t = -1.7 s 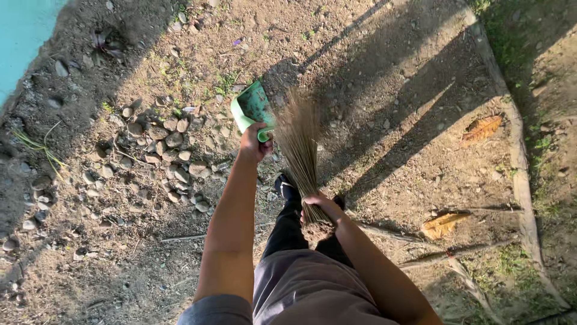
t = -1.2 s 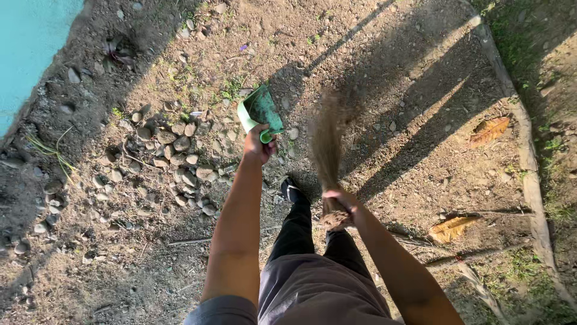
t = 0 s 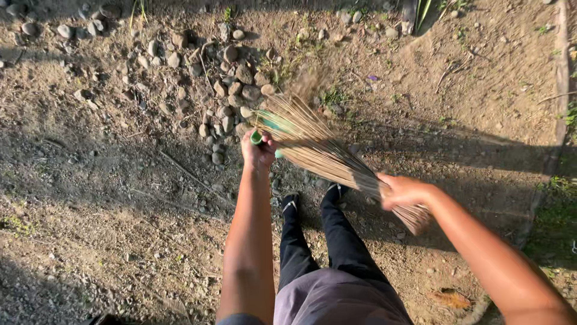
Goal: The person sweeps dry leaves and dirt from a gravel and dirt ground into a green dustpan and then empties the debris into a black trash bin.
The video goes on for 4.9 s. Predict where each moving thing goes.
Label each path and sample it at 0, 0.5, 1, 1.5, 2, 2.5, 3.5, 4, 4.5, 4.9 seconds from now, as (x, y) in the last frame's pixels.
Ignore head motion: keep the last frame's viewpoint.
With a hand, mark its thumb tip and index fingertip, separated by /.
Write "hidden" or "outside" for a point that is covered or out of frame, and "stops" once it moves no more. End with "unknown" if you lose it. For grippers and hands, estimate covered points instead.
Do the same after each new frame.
green long-handled dustpan: (273, 126) (276, 134) (273, 135) (273, 142) (267, 132) (255, 151) (336, 120) (521, 125) outside outside
brown stick broom: (334, 161) (342, 160) (323, 127) (348, 111) (363, 124) (319, 177) (361, 206) (555, 271) outside outside
left hand: (253, 127)/(258, 129) (255, 143)/(262, 143) (255, 148)/(259, 149) (248, 145)/(253, 147) (242, 153)/(251, 152) (244, 175)/(252, 172) (290, 186)/(287, 188) (420, 173)/(411, 175) outside outside
right hand: (382, 204)/(380, 180) (362, 209)/(367, 194) (356, 173)/(357, 138) (379, 173)/(385, 137) (408, 192)/(411, 148) (363, 239)/(361, 197) (351, 289)/(384, 252) outside/(528, 321) outside outside

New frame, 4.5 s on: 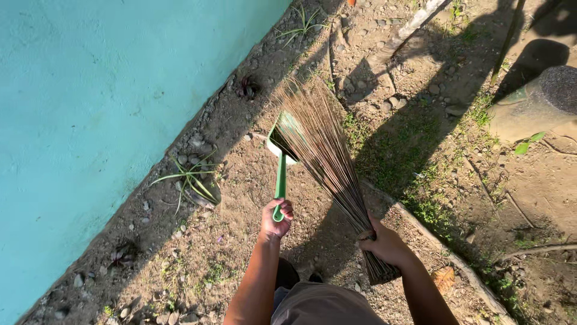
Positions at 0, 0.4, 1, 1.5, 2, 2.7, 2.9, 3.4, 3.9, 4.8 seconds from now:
green long-handled dustpan: (283, 144) (289, 75) (305, 15) outside outside outside outside outside outside outside
brown stick broom: (336, 173) (331, 106) (345, 42) outside outside outside outside outside outside outside
bright orange dry leaf: (351, 3) (351, 3) (351, 3) (351, 3) (351, 3) (351, 3) (351, 3) (351, 3) outside hidden
left hand: (280, 199)/(280, 201) (287, 122)/(288, 125) (294, 55)/(292, 58) (319, 5)/(318, 8) outside outside outside outside outside outside
right hand: (357, 245)/(370, 209) (340, 156)/(357, 136) (345, 75)/(363, 69) outside outside outside outside outside outside outside

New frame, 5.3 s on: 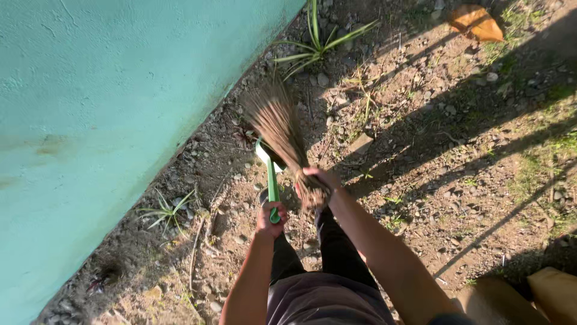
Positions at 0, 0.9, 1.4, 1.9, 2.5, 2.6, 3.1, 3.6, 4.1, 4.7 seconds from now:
green long-handled dustpan: (267, 156) (242, 164) (250, 152) (292, 116) (249, 101) (242, 111) (264, 135) (333, 106) (401, 84) (449, 34)
brown stick broom: (287, 144) (300, 177) (313, 149) (383, 139) (338, 151) (331, 153) (350, 141) (390, 91) (574, 70) (520, 103)
broad tan dry leaf: (475, 23) (475, 23) (475, 23) (475, 23) (475, 23) (475, 23) (475, 23) (475, 23) outside (473, 8)
left hand: (276, 202)/(276, 202) (237, 187)/(242, 188) (240, 188)/(242, 189) (261, 180)/(262, 181) (261, 198)/(263, 188) (259, 197)/(260, 191) (264, 198)/(268, 192) (315, 181)/(316, 186) (388, 158)/(388, 159) (448, 56)/(445, 61)
right hand: (303, 173)/(298, 178) (332, 218)/(333, 215) (333, 177)/(326, 185) (400, 168)/(389, 174) (376, 188)/(368, 194) (360, 180)/(354, 187) (377, 169)/(370, 174) (410, 142)/(396, 147) outside outside/(567, 141)

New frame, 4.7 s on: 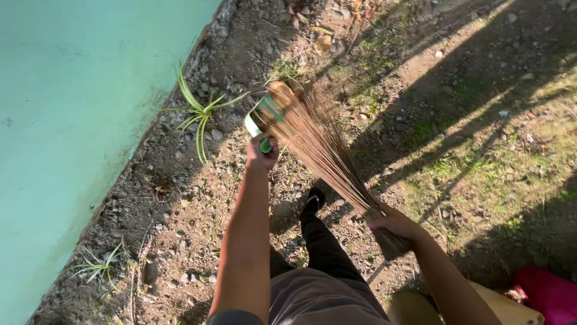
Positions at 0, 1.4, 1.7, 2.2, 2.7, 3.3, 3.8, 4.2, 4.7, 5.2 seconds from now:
green long-handled dustpan: (264, 117) (298, 103) (366, 63) outside outside outside outside outside outside outside
brown stick broom: (335, 169) (387, 122) (495, 70) outside outside outside outside outside outside outside
broad tan dry leaf: (282, 94) (255, 77) stops
left hand: (267, 136)/(267, 139) (276, 144)/(280, 146) (335, 117)/(339, 119) (465, 40)/(466, 46) outside outside outside outside outside outside
right hand: (371, 225)/(377, 198) (405, 201)/(416, 170) (507, 164)/(509, 133) outside outside outside outside outside outside outside

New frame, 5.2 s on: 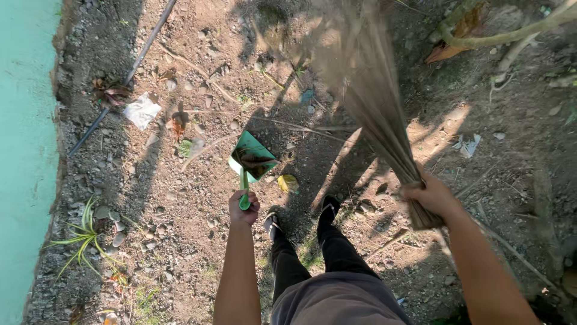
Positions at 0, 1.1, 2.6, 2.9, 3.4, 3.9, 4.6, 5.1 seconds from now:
green long-handled dustpan: (252, 159) (332, 154) (361, 161) (306, 184) (218, 254) (184, 302) (132, 260) (118, 223)
brown stick broom: (383, 117) (446, 207) (467, 108) (400, 182) (297, 226) (276, 248) (208, 104) (117, 93)
small yellow leaf: (288, 183) (288, 183) (288, 183) (280, 190) (267, 201) (226, 220) (181, 241) (181, 241)
large orange-brown dry leaf: (455, 38) (455, 38) (455, 38) (310, 164) (207, 234) (167, 256) stops
small reddish-brown leaf: (177, 124) (177, 124) (177, 124) (177, 124) (177, 124) (177, 124) (177, 124) (126, 198)
left hand: (245, 189)/(247, 191) (308, 210)/(312, 208) (358, 205)/(359, 200) (314, 220)/(316, 220) (249, 303)/(251, 293) outside (165, 301)/(171, 288) (138, 243)/(143, 241)
right hand: (398, 194)/(409, 167) (509, 281)/(506, 239) (499, 187)/(507, 147) (463, 227)/(453, 189) (324, 255)/(327, 232) (287, 268)/(292, 270) (239, 154)/(247, 130) (177, 127)/(174, 97)

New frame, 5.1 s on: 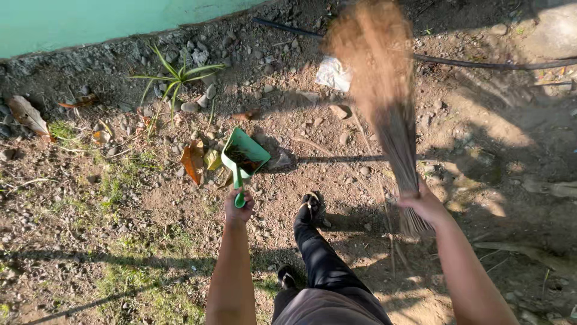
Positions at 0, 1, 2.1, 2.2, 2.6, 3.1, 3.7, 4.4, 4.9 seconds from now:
green long-handled dustpan: (243, 154) (219, 160) (126, 192) (127, 191) (123, 205) (100, 209) (39, 197) (35, 187) (46, 192)
brown stick broom: (389, 117) (292, 165) (237, 207) (199, 211) (239, 233) (148, 237) (171, 174) (158, 205) (171, 253)
small yellow leaf: (213, 160) (213, 160) (213, 160) (213, 160) (169, 200) (161, 207) (151, 218) stops
large orange-brown dry leaf: (193, 162) (193, 162) (193, 162) (193, 162) (171, 170) (152, 167) (103, 166) (105, 164) (113, 169)
crumpled white paper: (333, 74) (333, 74) (333, 74) (297, 92) (80, 201) (81, 194) hidden hidden hidden
left hand: (240, 188)/(241, 188) (218, 204)/(223, 199) (124, 212)/(127, 213) (127, 214)/(130, 213) (127, 219)/(129, 219) (100, 228)/(104, 229) (33, 212)/(38, 213) (37, 200)/(34, 203) (46, 213)/(50, 212)
right hand: (395, 202)/(412, 173) (333, 218)/(341, 188) (220, 240)/(225, 240) (195, 257)/(207, 247) (235, 291)/(252, 265) (144, 280)/(156, 273) (164, 232)/(174, 224) (141, 250)/(159, 238) (149, 297)/(168, 280)

